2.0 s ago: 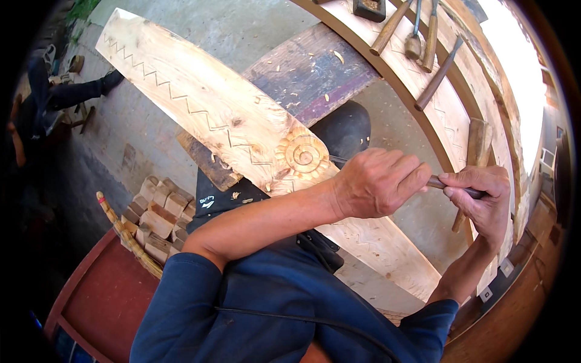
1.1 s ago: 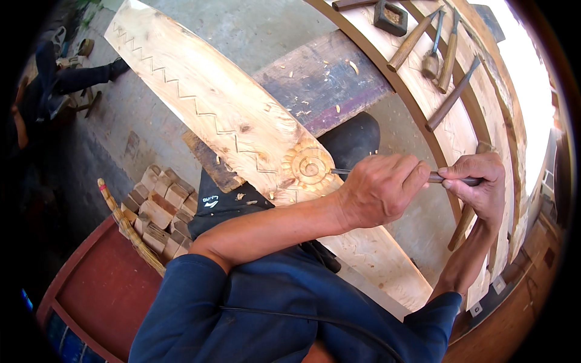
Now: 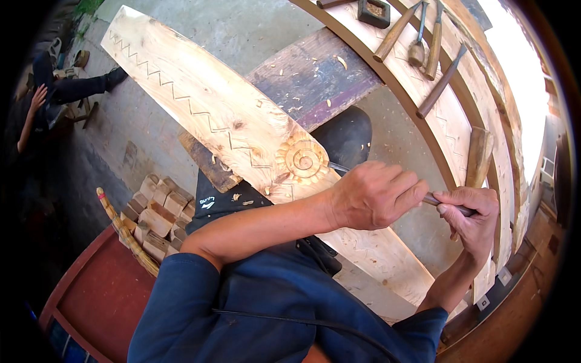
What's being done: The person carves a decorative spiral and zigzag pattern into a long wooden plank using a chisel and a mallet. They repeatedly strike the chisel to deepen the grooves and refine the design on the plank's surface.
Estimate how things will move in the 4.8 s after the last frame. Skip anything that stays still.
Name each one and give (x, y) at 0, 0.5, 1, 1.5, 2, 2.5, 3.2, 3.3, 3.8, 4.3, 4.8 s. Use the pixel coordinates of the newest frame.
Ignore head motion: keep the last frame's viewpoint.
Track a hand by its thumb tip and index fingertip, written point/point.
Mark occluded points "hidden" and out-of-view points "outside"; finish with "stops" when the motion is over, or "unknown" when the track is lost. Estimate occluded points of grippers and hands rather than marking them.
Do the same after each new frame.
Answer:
chisel with dark wooden handle: (419, 195) (419, 191) (409, 216) (412, 244) (489, 128) (454, 30) (428, 129) (414, 128) (408, 133) stops
left hand: (414, 202)/(421, 186) (416, 200)/(419, 184) (404, 216)/(416, 201) (393, 242)/(411, 226) (322, 187)/(325, 163) (319, 204)/(327, 192) (371, 139)/(372, 132) (372, 145)/(371, 142) (366, 152)/(358, 152) (365, 150)/(357, 150) (370, 150)/(364, 148)
right hand: (435, 209)/(438, 193) (437, 204)/(439, 189) (427, 231)/(432, 214) (430, 252)/(431, 238) (491, 126)/(491, 117) (431, 18)/(433, 20) (491, 126)/(458, 110) (481, 114)/(451, 101) (483, 117)/(450, 124) stops

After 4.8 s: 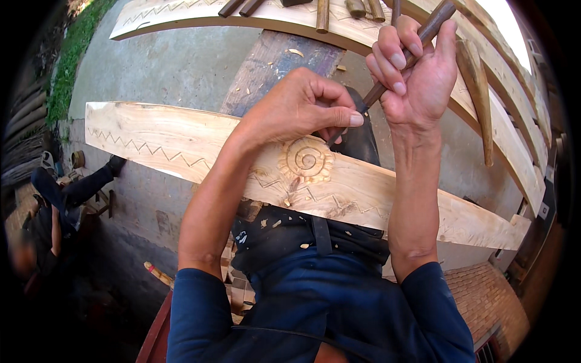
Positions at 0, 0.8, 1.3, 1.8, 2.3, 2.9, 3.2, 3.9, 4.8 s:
chisel with dark wooden handle: (381, 86) (377, 82) (375, 85) (371, 87) (386, 83) (384, 81) (382, 77) (374, 77) (387, 83)
left hand: (360, 120)/(355, 121) (367, 111)/(360, 119) (367, 112)/(359, 119) (365, 116)/(351, 123) (364, 115)/(365, 119) (363, 114)/(361, 120) (366, 105)/(366, 108) (363, 104)/(359, 109) (365, 115)/(363, 120)
right hand: (449, 23)/(418, 54) (433, 21)/(405, 46) (428, 27)/(401, 49) (423, 33)/(395, 54) (453, 23)/(422, 56) (452, 23)/(422, 59) (444, 18)/(415, 54) (424, 17)/(399, 51) (444, 24)/(415, 54)

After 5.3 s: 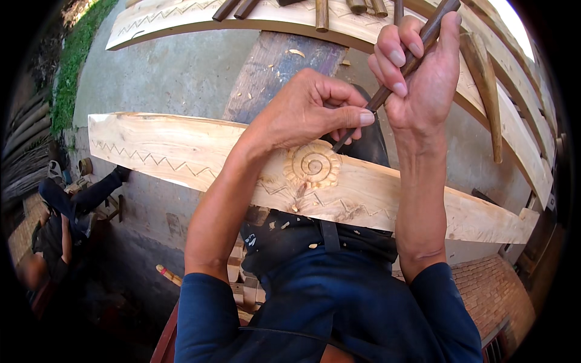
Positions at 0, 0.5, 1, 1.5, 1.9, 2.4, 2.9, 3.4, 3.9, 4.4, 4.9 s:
chisel with dark wooden handle: (391, 84) (387, 87) (391, 97) (399, 94) (398, 93) (388, 96) (390, 93) (390, 97) (402, 98) (403, 98) (388, 95)
right hand: (452, 18)/(420, 52) (447, 27)/(415, 56) (457, 42)/(429, 64) (469, 45)/(436, 71) (468, 40)/(432, 72) (448, 47)/(418, 70) (452, 40)/(422, 64) (451, 49)/(417, 70) (469, 51)/(438, 77) (476, 53)/(439, 81) (448, 42)/(415, 67)

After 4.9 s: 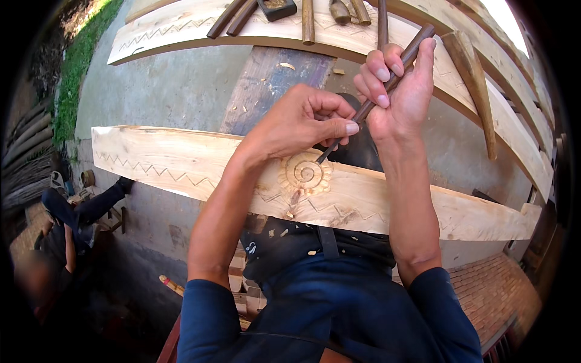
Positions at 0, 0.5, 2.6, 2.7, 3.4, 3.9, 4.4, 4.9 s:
chisel with dark wooden handle: (374, 100) (410, 136) (414, 139) (413, 139) (436, 153) outside outside (347, 59)
left hand: (359, 126)/(357, 128) (412, 176)/(398, 129) (422, 146)/(407, 136) (421, 146)/(406, 137) (409, 199)/(417, 179) (363, 196)/(360, 190) (354, 203)/(357, 197) (322, 104)/(326, 104)
right hand: (431, 43)/(398, 71) (492, 102)/(464, 127) (500, 97)/(473, 135) (501, 98)/(473, 136) (543, 124)/(499, 136) unknown

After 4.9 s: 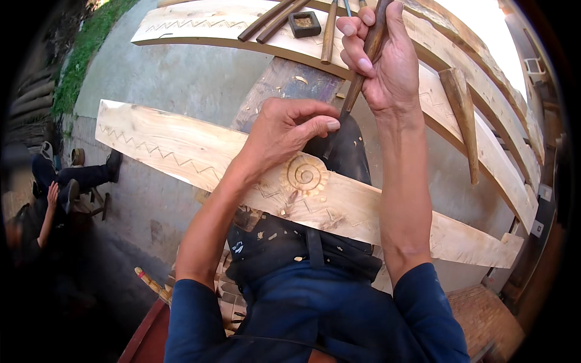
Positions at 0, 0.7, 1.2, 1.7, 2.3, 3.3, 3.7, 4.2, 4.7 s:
chisel with dark wooden handle: (358, 82) (345, 94) (345, 93) (344, 90) (347, 90) (344, 92) (344, 93) (344, 96) (353, 94)
left hand: (330, 117)/(332, 118) (340, 128)/(330, 140) (339, 128)/(330, 140) (339, 122)/(335, 120) (338, 125)/(339, 121) (339, 125)/(335, 123) (338, 124)/(333, 123) (341, 123)/(335, 121) (340, 131)/(345, 125)
right hand: (404, 6)/(374, 21) (382, 11)/(360, 32) (384, 9)/(363, 32) (381, 8)/(358, 34) (381, 4)/(361, 31) (383, 3)/(361, 30) (382, 8)/(360, 33) (379, 19)/(358, 42) (395, 11)/(373, 36)

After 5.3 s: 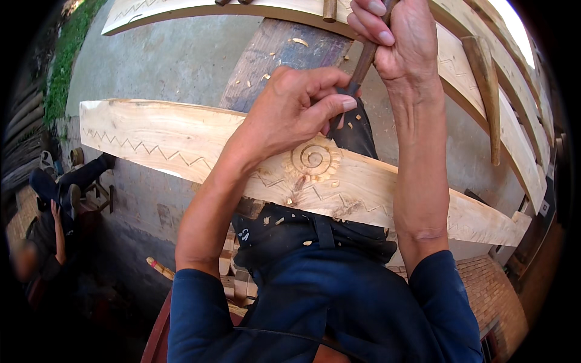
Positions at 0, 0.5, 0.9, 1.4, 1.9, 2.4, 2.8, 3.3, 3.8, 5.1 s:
left hand: (350, 102)/(354, 95) (345, 105)/(340, 105) (347, 102)/(351, 98) (350, 103)/(352, 98) (349, 105)/(349, 100) (350, 100)/(348, 92) (347, 100)/(339, 99) (352, 97)/(348, 97) (352, 97)/(348, 96) (350, 99)/(342, 100)

